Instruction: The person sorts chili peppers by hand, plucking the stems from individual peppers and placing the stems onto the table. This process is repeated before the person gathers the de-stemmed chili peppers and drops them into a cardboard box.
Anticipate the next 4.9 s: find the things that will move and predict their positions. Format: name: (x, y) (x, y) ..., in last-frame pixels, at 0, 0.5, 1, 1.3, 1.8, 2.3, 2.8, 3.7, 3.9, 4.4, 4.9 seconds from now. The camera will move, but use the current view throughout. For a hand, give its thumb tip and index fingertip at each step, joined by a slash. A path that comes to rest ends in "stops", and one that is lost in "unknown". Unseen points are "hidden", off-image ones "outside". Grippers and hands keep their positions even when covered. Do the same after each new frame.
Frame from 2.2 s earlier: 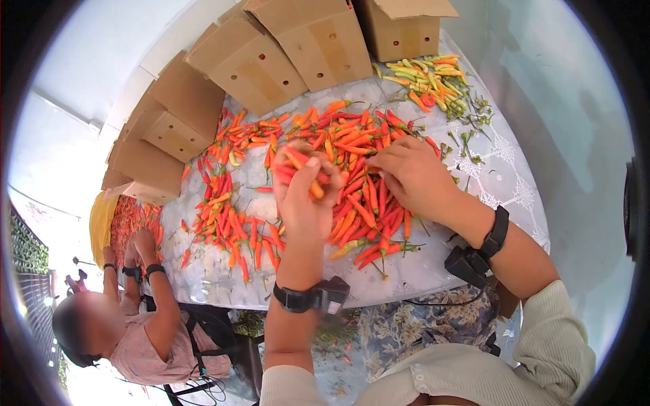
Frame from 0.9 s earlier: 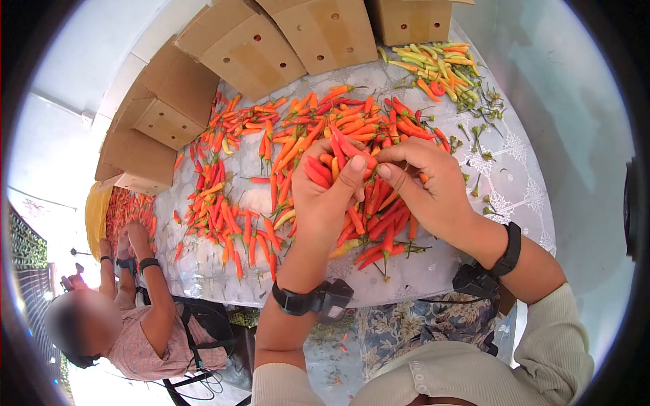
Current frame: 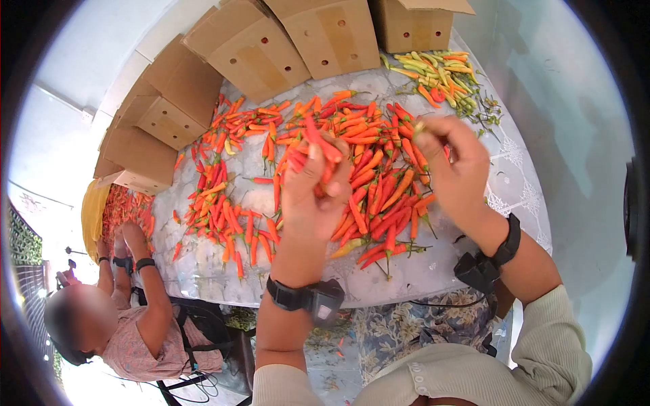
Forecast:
bunch of red and orange chili peppers: (311, 162) (300, 169) (309, 166) (325, 167) (330, 165) (334, 166) (335, 168) (285, 165) (298, 162) (336, 168) (339, 169)
red chili pepper: (322, 142) (301, 147) (314, 148) hidden hidden hidden hidden hidden hidden hidden hidden
orange chili pepper: hidden hidden (413, 110) (378, 156) (365, 157) (362, 164) (358, 172) hidden hidden hidden hidden
left hand: (303, 145)/(325, 137) (298, 147)/(310, 140) (324, 151)/(328, 146) (370, 163)/(351, 141) (366, 160)/(360, 145) (364, 161)/(362, 153) (349, 156)/(358, 157) (308, 154)/(300, 151) (318, 151)/(312, 151) (380, 160)/(372, 155) (379, 163)/(372, 157)
right hand: (417, 139)/(422, 130) (408, 150)/(419, 147) (422, 123)/(428, 112) (400, 161)/(401, 153) (388, 169)/(390, 169) (384, 192)/(390, 183) (384, 199)/(388, 184) (380, 191)/(375, 173) (381, 193)/(379, 175) (392, 169)/(405, 153) (392, 175)/(398, 165)

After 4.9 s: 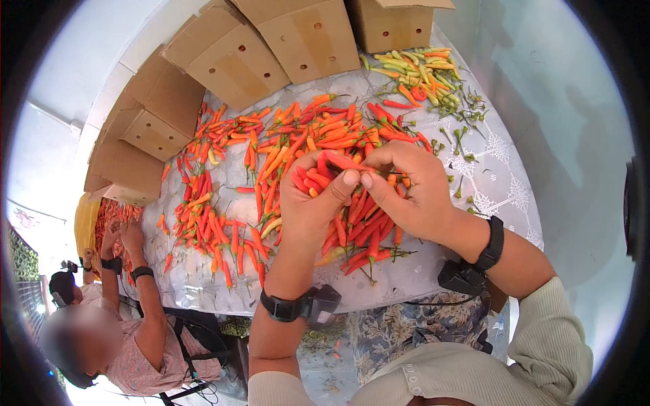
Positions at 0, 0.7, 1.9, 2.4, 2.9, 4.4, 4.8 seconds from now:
bunch of red and orange chili peppers: (314, 179) (310, 174) (292, 180) (306, 173) (343, 189) (320, 177) (311, 177)
red-orange chili pepper: (345, 162) (333, 157) (298, 156) hidden hidden hidden hidden
red-orange chili pepper: hidden hidden hidden (379, 123) (368, 177) (337, 172) hidden
green chili stem: hidden hidden hidden hidden hidden (357, 204) (463, 72)
left hand: (353, 171)/(347, 164) (346, 167)/(337, 159) (313, 173)/(315, 161) (339, 170)/(332, 161) (381, 196)/(369, 176) (330, 173)/(341, 168) (317, 168)/(317, 165)
right hand: (368, 181)/(374, 171) (360, 180)/(364, 172) (434, 104)/(440, 97) (395, 135)/(402, 129) (374, 168)/(384, 162) (361, 218)/(365, 207) (462, 79)/(456, 75)

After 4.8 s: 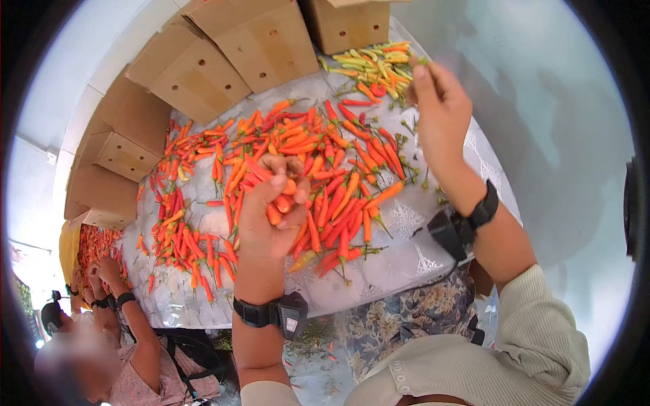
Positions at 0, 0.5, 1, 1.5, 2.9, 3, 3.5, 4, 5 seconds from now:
orange chili pepper: hidden hidden hidden (306, 142) (266, 169) (263, 169) hidden hidden hidden
left hand: (273, 175)/(274, 172) (269, 177)/(272, 164) (283, 176)/(286, 165) (295, 168)/(298, 164) (263, 168)/(276, 162) (256, 166)/(268, 160) (273, 170)/(269, 157) (298, 171)/(288, 159) (306, 173)/(289, 163)
right hand: (416, 70)/(410, 67) (378, 127)/(381, 118) (385, 133)/(387, 127) (355, 133)/(351, 127) (354, 137)/(350, 127) (380, 107)/(378, 94) (357, 147)/(360, 139) (319, 192)/(323, 181) (323, 197)/(327, 184)

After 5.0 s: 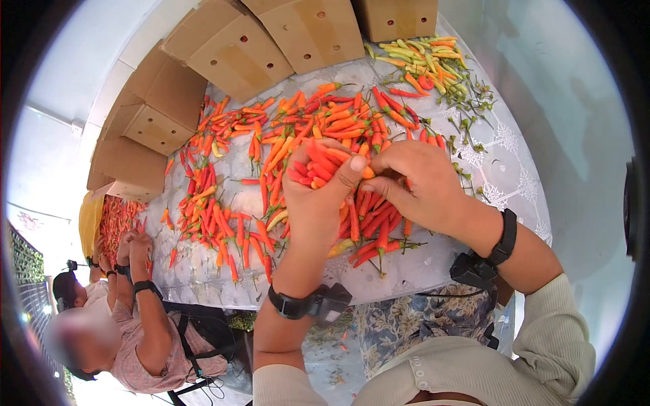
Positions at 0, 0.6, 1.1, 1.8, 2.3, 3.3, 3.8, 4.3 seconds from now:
bunch of red and orange chili peppers: (320, 166) (321, 166) (308, 164) (335, 169) (331, 169) (330, 167) (327, 166) (314, 161)
orange chili pepper: (348, 161) (350, 162) (341, 157) (359, 165) (363, 166) (355, 162) (355, 162) (347, 157)
left hand: (359, 159)/(340, 146) (356, 158)/(345, 146) (349, 154)/(338, 148) (371, 162)/(359, 160) (371, 159)/(361, 159) (366, 160)/(357, 160) (363, 154)/(355, 156) (344, 150)/(340, 148)
right hand: (372, 185)/(378, 172) (372, 191)/(385, 181) (370, 176)/(376, 159) (390, 170)/(389, 158) (396, 167)/(392, 161) (387, 165)/(389, 166) (387, 166)/(391, 165) (378, 167)/(375, 164)

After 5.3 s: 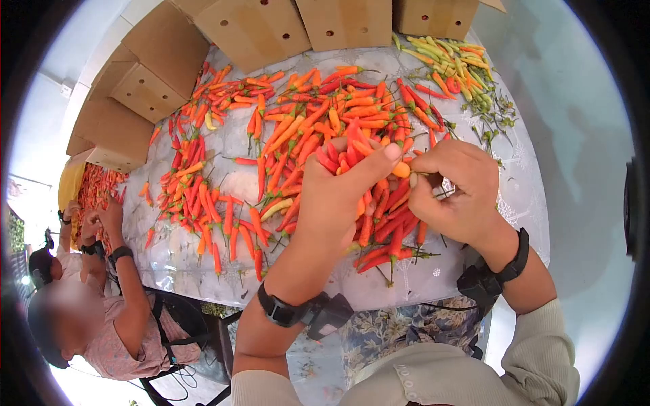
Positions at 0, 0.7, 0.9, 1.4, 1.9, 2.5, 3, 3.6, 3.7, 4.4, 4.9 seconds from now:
bunch of red and orange chili peppers: (348, 155) (347, 156) (357, 163) (350, 160) (178, 68) hidden hidden hidden hidden hidden hidden
left hand: (392, 150)/(387, 149) (394, 151)/(383, 152) (394, 161)/(381, 156) (392, 163)/(386, 159) (215, 42)/(207, 39) unknown
right hand: (420, 176)/(421, 172) (410, 172)/(408, 161) (416, 171)/(409, 163) (421, 174)/(412, 166) (513, 110)/(518, 103) (412, 156)/(411, 129) (407, 161)/(407, 117) (425, 135)/(428, 115) (433, 125)/(436, 98) (420, 134)/(425, 121) (413, 128)/(414, 117)

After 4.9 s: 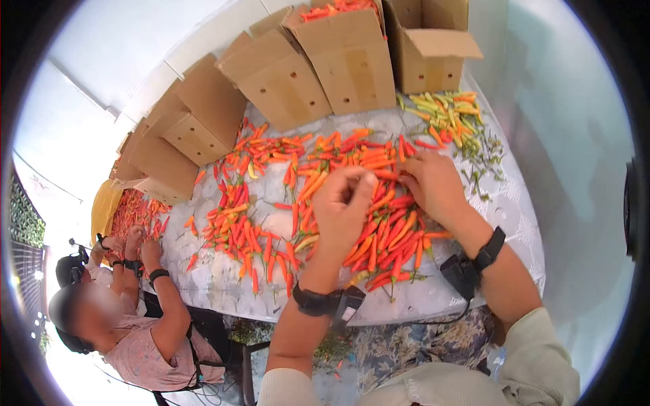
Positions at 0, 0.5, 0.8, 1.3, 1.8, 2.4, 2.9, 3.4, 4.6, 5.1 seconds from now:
orange chili pepper: (384, 175) (368, 176) (374, 181) (374, 183) (369, 187) (355, 190) (344, 193) hidden hidden (359, 199)
red-orange chili pepper: hidden hidden hidden hidden hidden hidden (363, 183) (366, 184) (321, 192) (367, 193)
left hand: (369, 177)/(368, 176) (367, 178)/(368, 172) (383, 186)/(380, 178) (375, 186)/(377, 185) (361, 186)/(373, 187) (280, 170)/(282, 162) (371, 180)/(369, 174) (366, 179)/(377, 186) (344, 176)/(347, 174) (386, 188)/(389, 193)
right hand: (406, 178)/(407, 170) (396, 189)/(396, 175) (394, 195)/(397, 185) (392, 204)/(397, 200) (398, 196)/(395, 192) (400, 180)/(402, 172) (390, 188)/(389, 195) (379, 212)/(390, 207) (395, 169)/(394, 158) (399, 171)/(402, 169)

